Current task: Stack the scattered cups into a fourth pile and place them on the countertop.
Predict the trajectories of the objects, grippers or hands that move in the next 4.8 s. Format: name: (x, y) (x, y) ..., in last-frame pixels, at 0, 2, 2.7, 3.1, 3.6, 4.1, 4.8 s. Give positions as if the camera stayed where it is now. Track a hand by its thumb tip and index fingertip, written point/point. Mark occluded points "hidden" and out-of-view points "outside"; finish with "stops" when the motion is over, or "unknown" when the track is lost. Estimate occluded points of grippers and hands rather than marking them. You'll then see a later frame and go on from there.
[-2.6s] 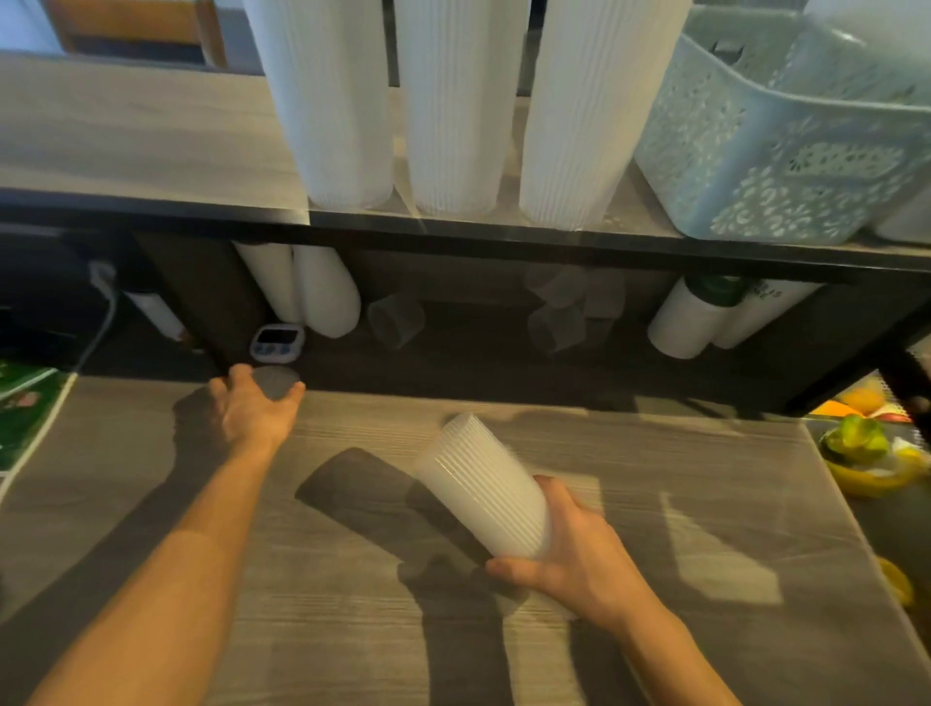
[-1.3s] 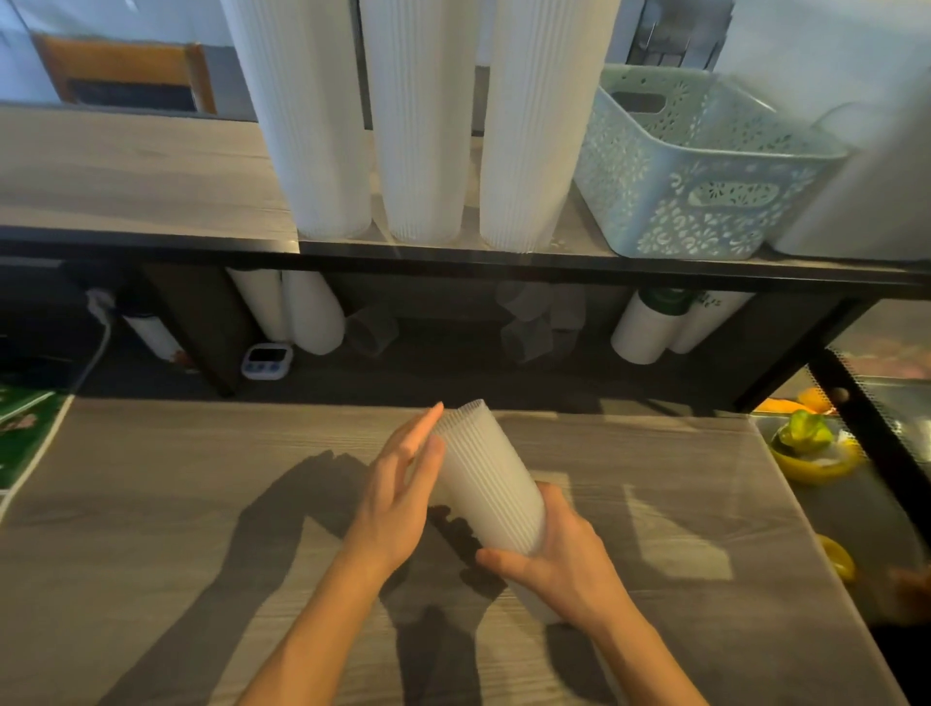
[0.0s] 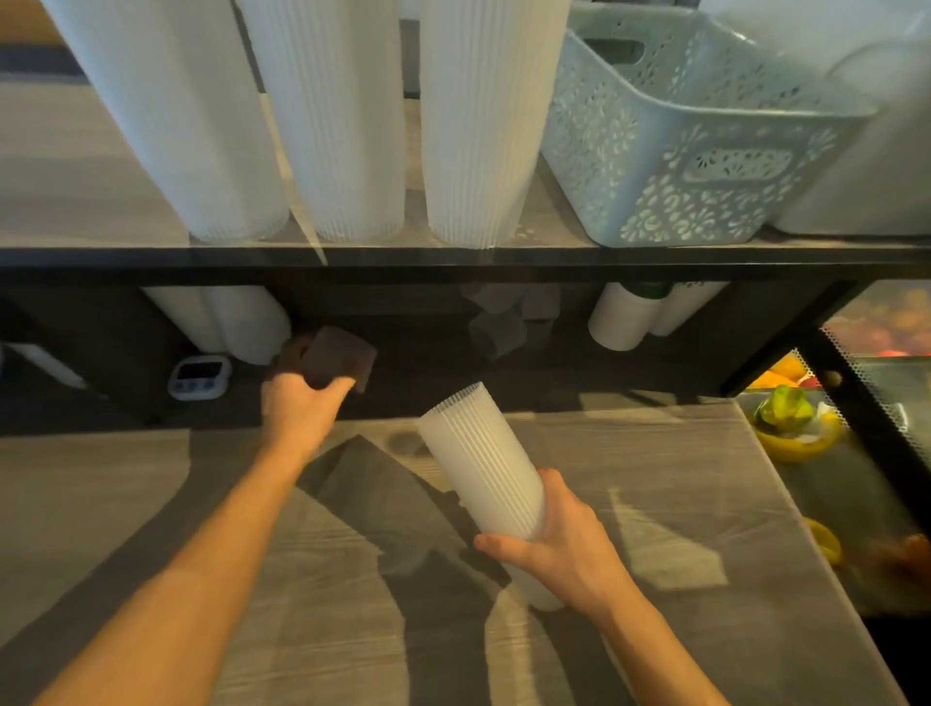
stack of ribbed plastic cups: (495, 488) (597, 480) (567, 517) (570, 528) (553, 530) (571, 549) (657, 548)
small clear ribbed cup: (492, 297) (482, 291) (455, 435) (463, 450) (496, 445) (545, 478) hidden
small clear ribbed cup: (498, 333) (498, 333) (498, 333) (498, 333) (498, 333) (498, 333) (529, 407)
left hand: (356, 369)/(319, 356) (512, 283)/(467, 264) (476, 465)/(449, 379) (483, 476)/(463, 385) (498, 443)/(466, 387) (542, 440)/(520, 413) (571, 408)/(523, 393)
right hand: (475, 541)/(522, 485) (584, 521)/(614, 470) (557, 573)/(586, 501) (565, 594)/(584, 500) (545, 598)/(569, 504) (562, 608)/(585, 526) (641, 598)/(674, 530)

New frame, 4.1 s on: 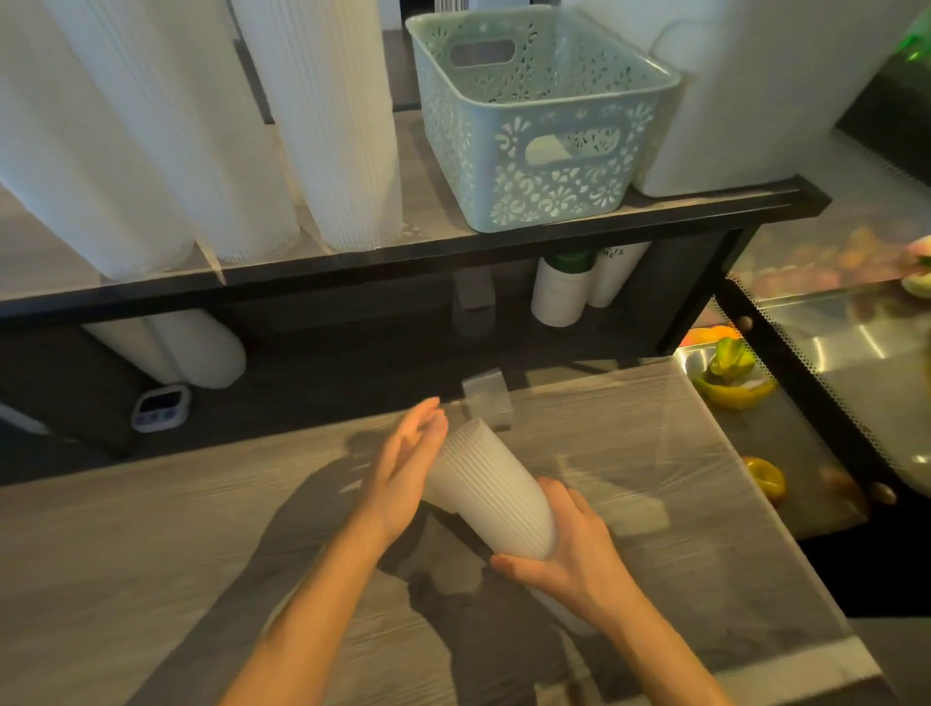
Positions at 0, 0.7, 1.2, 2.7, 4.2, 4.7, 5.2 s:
stack of ribbed plastic cups: (506, 512) (582, 499) (543, 493) (561, 455) (495, 484) (522, 495) (545, 456)
small clear ribbed cup: (487, 397) (503, 385) (475, 407) hidden hidden hidden hidden
small clear ribbed cup: (474, 288) (474, 288) (474, 288) (479, 290) (422, 388) (466, 416) hidden
left hand: (455, 416)/(446, 396) (506, 386)/(464, 378) (485, 388)/(450, 352) (492, 305)/(456, 280) (435, 375)/(418, 357) (481, 455)/(459, 384) (474, 347)/(441, 354)
right hand: (495, 565)/(523, 491) (566, 545)/(601, 482) (531, 562)/(565, 481) (545, 493)/(585, 437) (481, 559)/(513, 466) (506, 573)/(530, 468) (543, 517)/(568, 442)

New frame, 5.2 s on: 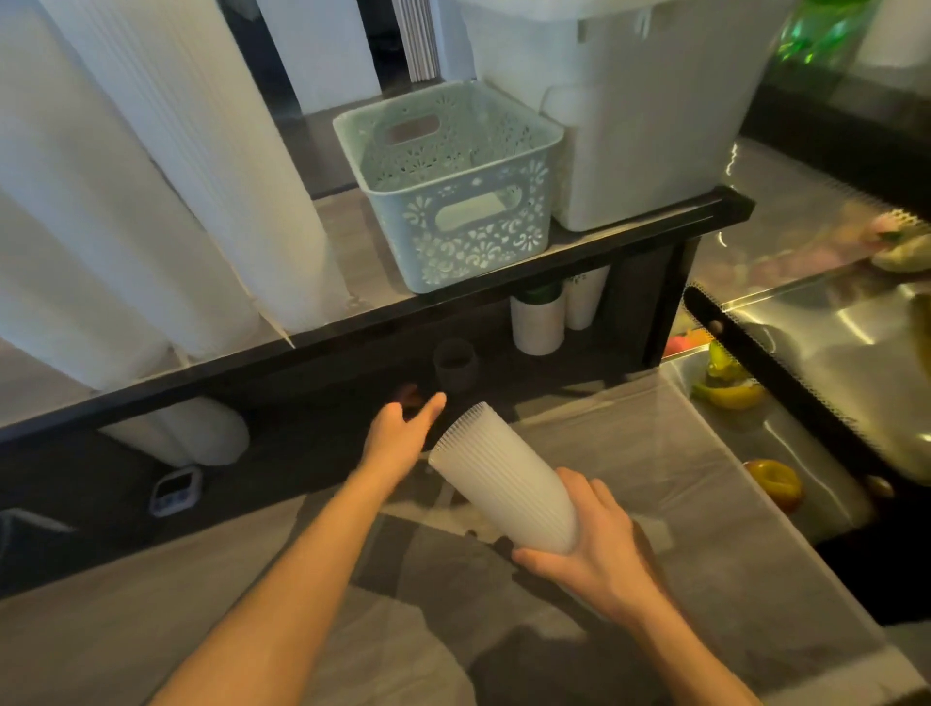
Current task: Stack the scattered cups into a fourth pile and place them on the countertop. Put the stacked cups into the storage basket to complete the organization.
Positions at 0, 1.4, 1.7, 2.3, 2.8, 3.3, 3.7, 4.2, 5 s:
stack of ribbed plastic cups: (519, 495) (528, 490) (506, 511) (471, 527) (426, 542) (374, 451) (326, 434) (192, 322) (116, 256)
light blue perforated basket: (451, 186) (451, 186) (451, 186) (451, 186) (451, 186) (451, 186) (451, 186) (451, 186) (382, 178)
small clear ribbed cup: (457, 364) (407, 426) (381, 437) (321, 466) (315, 490) hidden hidden hidden hidden
left hand: (445, 394)/(421, 403) (416, 444)/(406, 392) (383, 459)/(370, 380) (314, 447)/(329, 389) (279, 468)/(331, 386) (421, 512)/(363, 440) (264, 481)/(316, 425) (215, 373)/(173, 297) (131, 302)/(99, 229)
right hand: (519, 559)/(545, 476) (511, 544)/(551, 470) (498, 586)/(530, 486) (464, 616)/(491, 497) (425, 632)/(449, 499) (356, 560)/(392, 436) (277, 523)/(339, 401) (287, 294)/(303, 204) (358, 216)/(396, 227)

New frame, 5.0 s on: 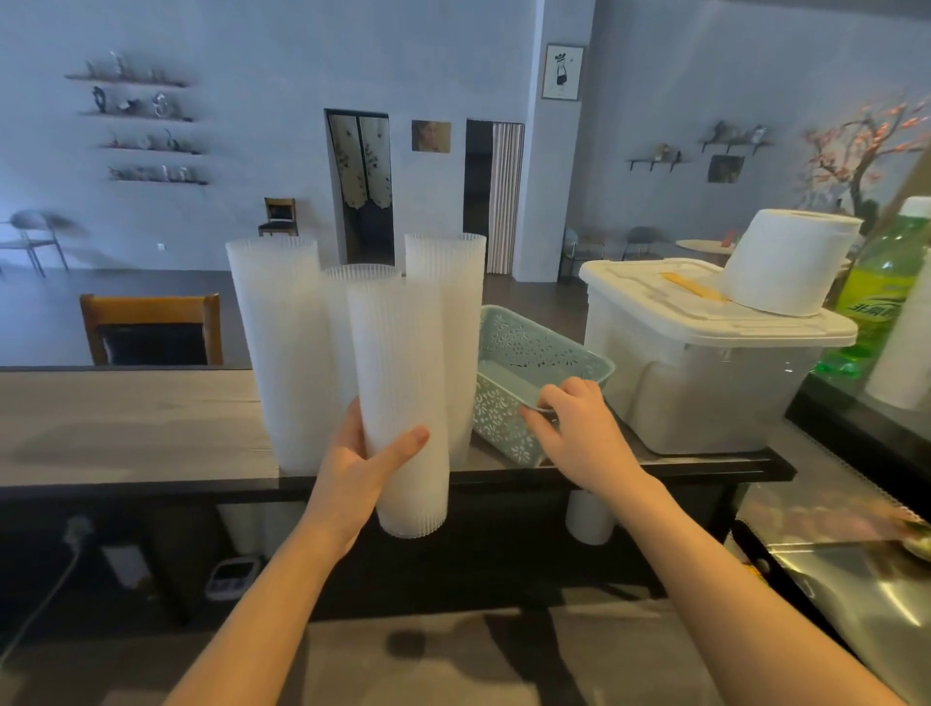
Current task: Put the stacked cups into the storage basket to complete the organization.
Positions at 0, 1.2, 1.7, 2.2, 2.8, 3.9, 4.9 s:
stack of ribbed plastic cups: (403, 405) (441, 391) (429, 269) (496, 279) (481, 334) stops
tall stack of ribbed plastic cups: (458, 342) (458, 342) (458, 342) (458, 342) (458, 342) (394, 343) (514, 213)
light blue perforated basket: (531, 383) (549, 411) (538, 412) stops
left hand: (424, 439)/(395, 385) (468, 419)/(426, 373) (472, 300)/(422, 269) (525, 303)/(473, 273) (504, 348)/(450, 318) (369, 363)/(352, 341) (488, 326)/(442, 270)
right hand: (523, 409)/(542, 421) (596, 427)/(605, 440) (590, 427)/(610, 426) (528, 392)/(549, 359) (552, 407)/(563, 420) (370, 345)/(412, 310) (478, 250)/(531, 203)

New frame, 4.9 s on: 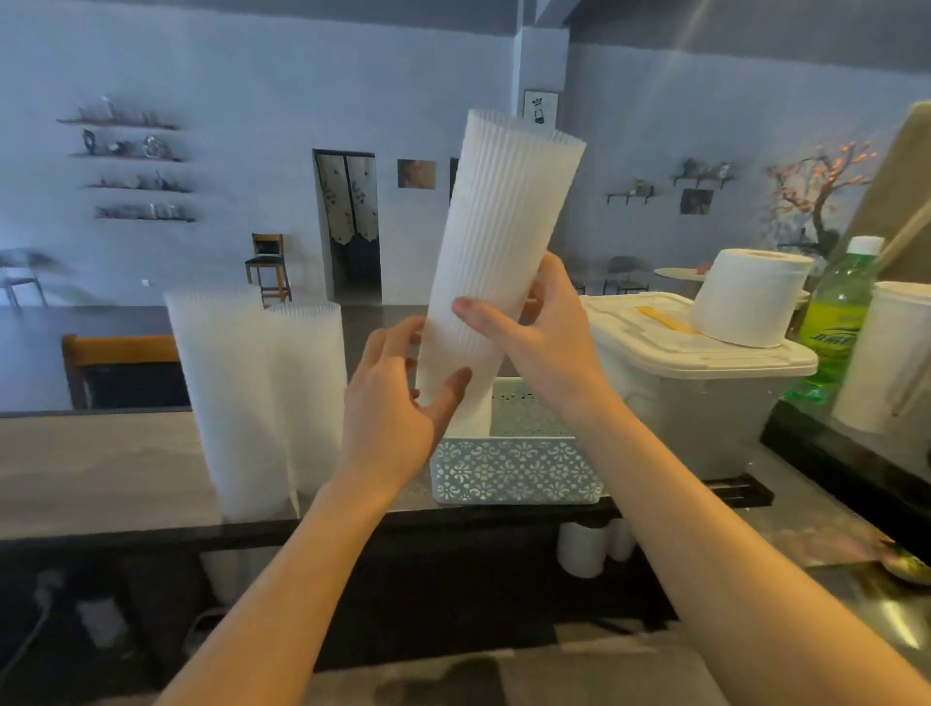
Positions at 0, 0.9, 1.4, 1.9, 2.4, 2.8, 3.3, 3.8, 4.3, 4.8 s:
tall stack of ribbed plastic cups: (492, 262) (560, 349) stops
short stack of ribbed plastic cups: (311, 396) (311, 396) (311, 396) (311, 396) (311, 396) (314, 396) (331, 362) (450, 315) (474, 333) (487, 384)
tall stack of ribbed plastic cups: (230, 408) (230, 408) (230, 408) (230, 408) (233, 401) (237, 399) (244, 384) (321, 354) (367, 367) (384, 376)
left hand: (470, 367)/(426, 314) (564, 390)/(527, 361) (557, 388)/(527, 363) (420, 376)/(423, 358) (282, 423)/(171, 388) (283, 425)/(204, 399) (297, 418)/(230, 393) (366, 392)/(302, 357) (406, 410)/(342, 372) (420, 413)/(357, 374)
right hand: (458, 297)/(507, 253) (536, 367)/(570, 340) (545, 365)/(588, 365) (483, 354)/(502, 336) (290, 405)/(352, 353) (286, 424)/(333, 389) (302, 396)/(356, 358) (417, 347)/(472, 308) (451, 367)/(498, 327) (460, 413)/(511, 387)

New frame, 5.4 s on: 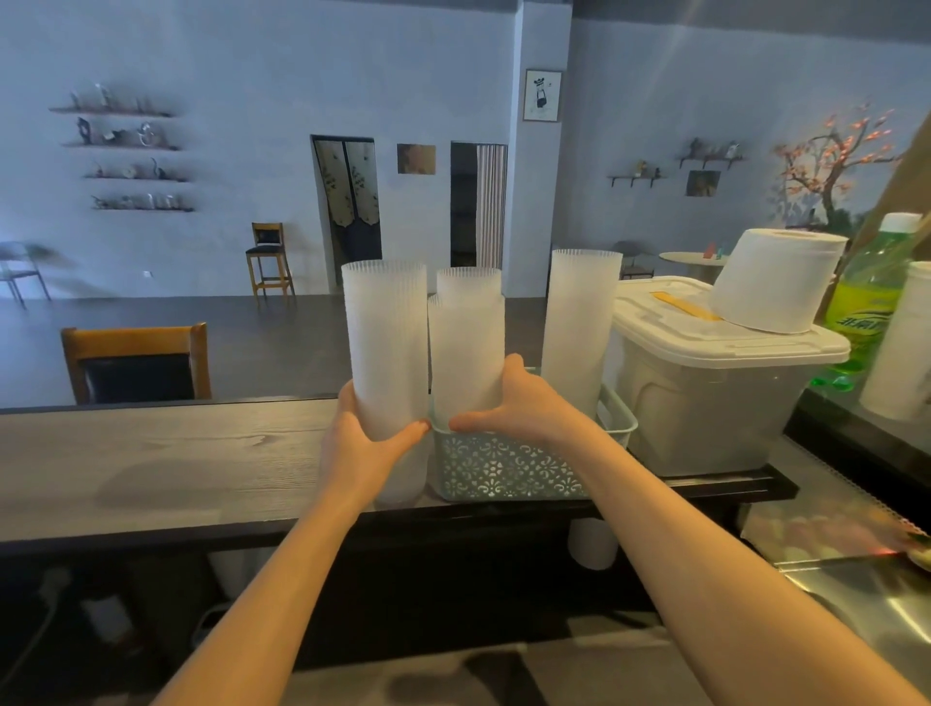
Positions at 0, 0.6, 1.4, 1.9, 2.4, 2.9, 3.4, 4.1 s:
short stack of ribbed plastic cups: (467, 386) (501, 378) stops
tall stack of ribbed plastic cups: (388, 381) (362, 338) (621, 269) (608, 275) (578, 351) (585, 353) (598, 362) (610, 358)
left hand: (424, 421)/(366, 378) (421, 402)/(344, 348) (629, 352)/(575, 299) (595, 356)/(541, 303) (575, 400)/(540, 373) (575, 405)/(538, 363) (573, 426)/(550, 378) (493, 461)/(451, 425)
right hand: (450, 423)/(493, 378) (466, 407)/(514, 372) (585, 324)/(617, 278) (579, 309)/(609, 275) (552, 379)/(582, 358) (562, 387)/(589, 346) (576, 394)/(604, 345) (585, 442)/(617, 400)

